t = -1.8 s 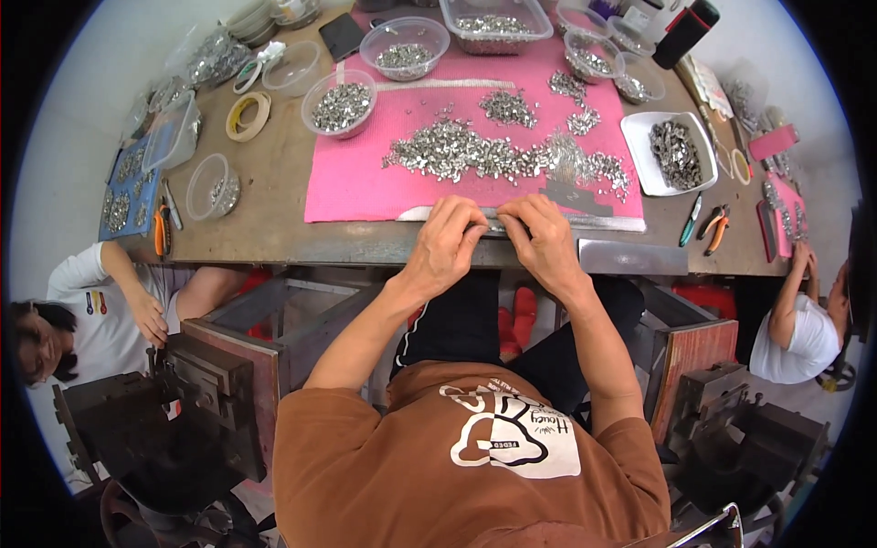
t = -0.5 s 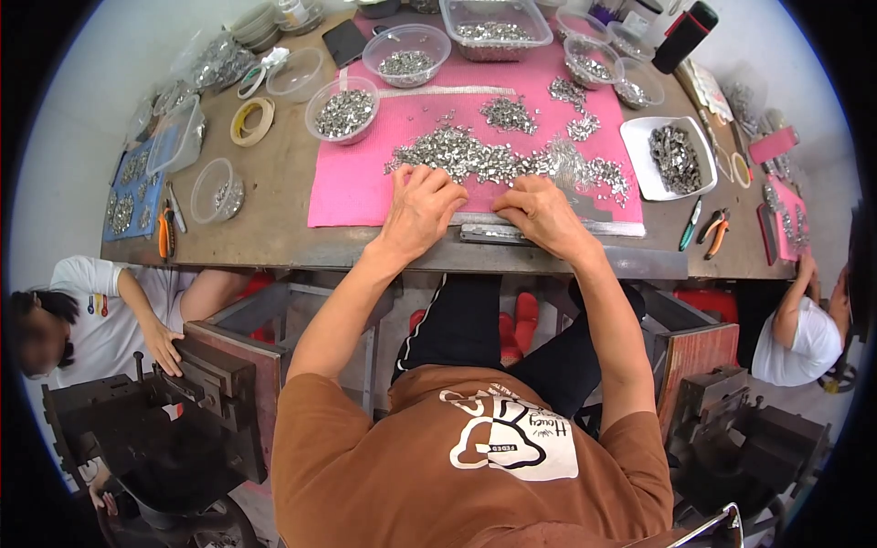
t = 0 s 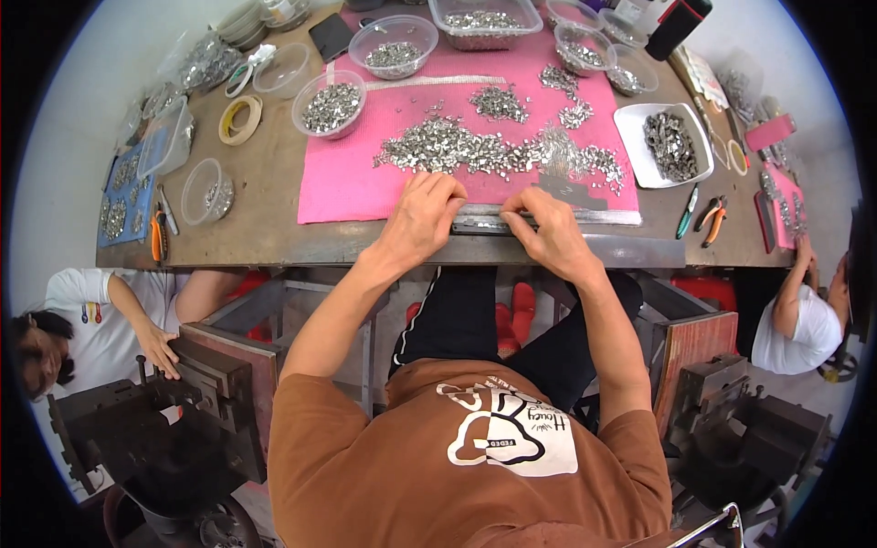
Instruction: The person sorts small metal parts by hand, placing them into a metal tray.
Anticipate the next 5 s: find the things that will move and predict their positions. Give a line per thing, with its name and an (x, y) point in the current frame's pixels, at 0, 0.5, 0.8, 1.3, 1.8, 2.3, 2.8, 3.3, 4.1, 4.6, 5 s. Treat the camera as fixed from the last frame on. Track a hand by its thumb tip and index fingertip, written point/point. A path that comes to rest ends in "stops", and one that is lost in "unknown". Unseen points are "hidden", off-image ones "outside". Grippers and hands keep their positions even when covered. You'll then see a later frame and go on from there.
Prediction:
left hand: (458, 203)/(460, 197) (484, 223)/(483, 216) (488, 231)/(488, 222) (450, 164)/(453, 156) (465, 172)/(465, 165) (465, 192)/(461, 187) (453, 188)/(454, 178) (456, 190)/(450, 183) (467, 195)/(460, 187) (494, 204)/(492, 187) (502, 213)/(509, 202)
right hand: (508, 216)/(512, 211) (503, 225)/(507, 219) (507, 211)/(507, 206) (473, 160)/(475, 155) (481, 169)/(480, 163) (500, 195)/(506, 192) (477, 173)/(480, 167) (513, 196)/(516, 192) (509, 230)/(511, 224) (506, 205)/(507, 193) (513, 206)/(511, 205)

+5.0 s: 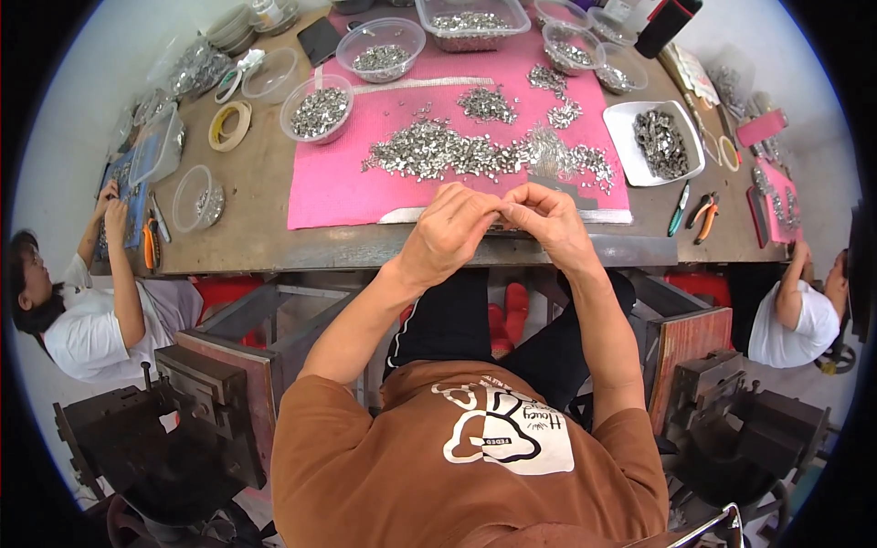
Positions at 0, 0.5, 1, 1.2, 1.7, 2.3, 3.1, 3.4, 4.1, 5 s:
left hand: (491, 215)/(498, 204) (451, 196)/(456, 190) (455, 196)/(456, 192) (477, 214)/(478, 210) (492, 227)/(492, 220) (495, 228)/(492, 222) (473, 216)/(470, 206) (441, 177)/(437, 170) (449, 177)/(447, 172) (475, 200)/(475, 196)
right hand: (502, 208)/(500, 206) (513, 193)/(513, 188) (517, 206)/(518, 200) (510, 226)/(514, 220) (510, 228)/(514, 221) (507, 196)/(506, 189) (462, 166)/(467, 162) (507, 195)/(512, 195) (520, 227)/(525, 222) (547, 241)/(547, 229)

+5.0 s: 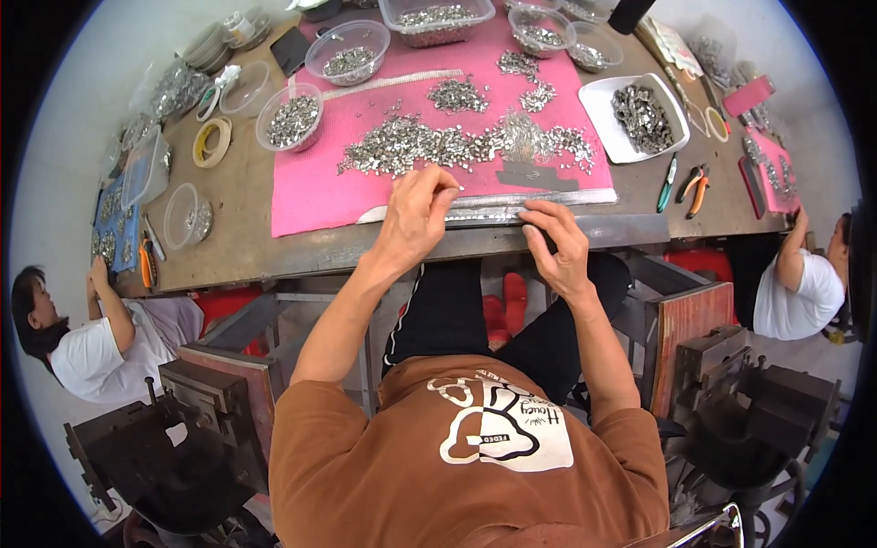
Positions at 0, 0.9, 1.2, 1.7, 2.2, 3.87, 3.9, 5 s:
narrow metal tray jig: (486, 216) (497, 218) (479, 215) (677, 307) (706, 366) (716, 363) (716, 363) (703, 354)
left hand: (450, 192)/(448, 188) (477, 224)/(478, 208) (445, 230)/(435, 198) (652, 282)/(670, 266) (719, 346)/(732, 341) (689, 392)/(721, 356) (689, 392)/(721, 356) (687, 350)/(702, 343)
right hand: (527, 227)/(526, 215) (531, 220)/(530, 208) (526, 239)/(528, 198) (669, 355)/(691, 341) (676, 373)/(688, 389) unknown

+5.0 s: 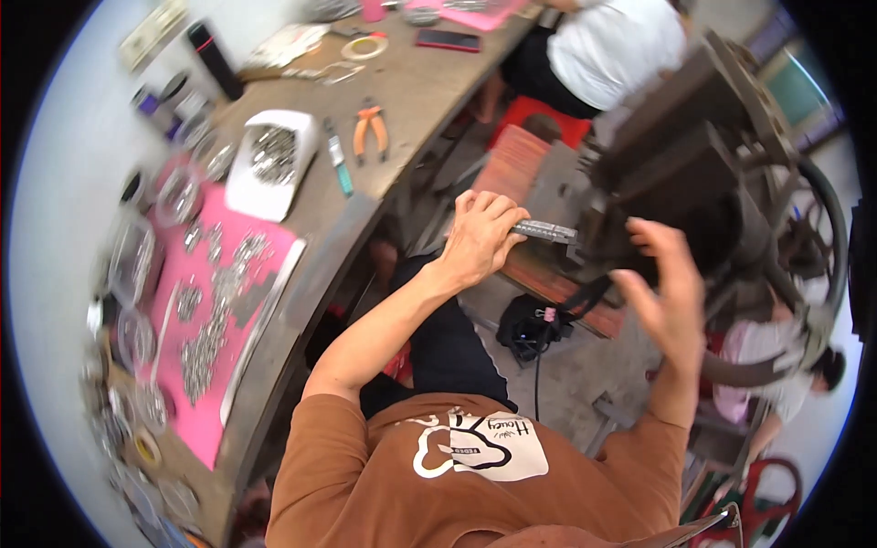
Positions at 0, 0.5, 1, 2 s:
narrow metal tray jig: (534, 229) (295, 325) (277, 325) (265, 343)
left hand: (520, 241)/(525, 221) (297, 342)/(281, 330) (278, 342)/(263, 330) (275, 355)/(244, 346)
right hand: (628, 270)/(646, 221) (331, 298)/(308, 288) (300, 320)/(275, 291) (288, 307)/(273, 296)

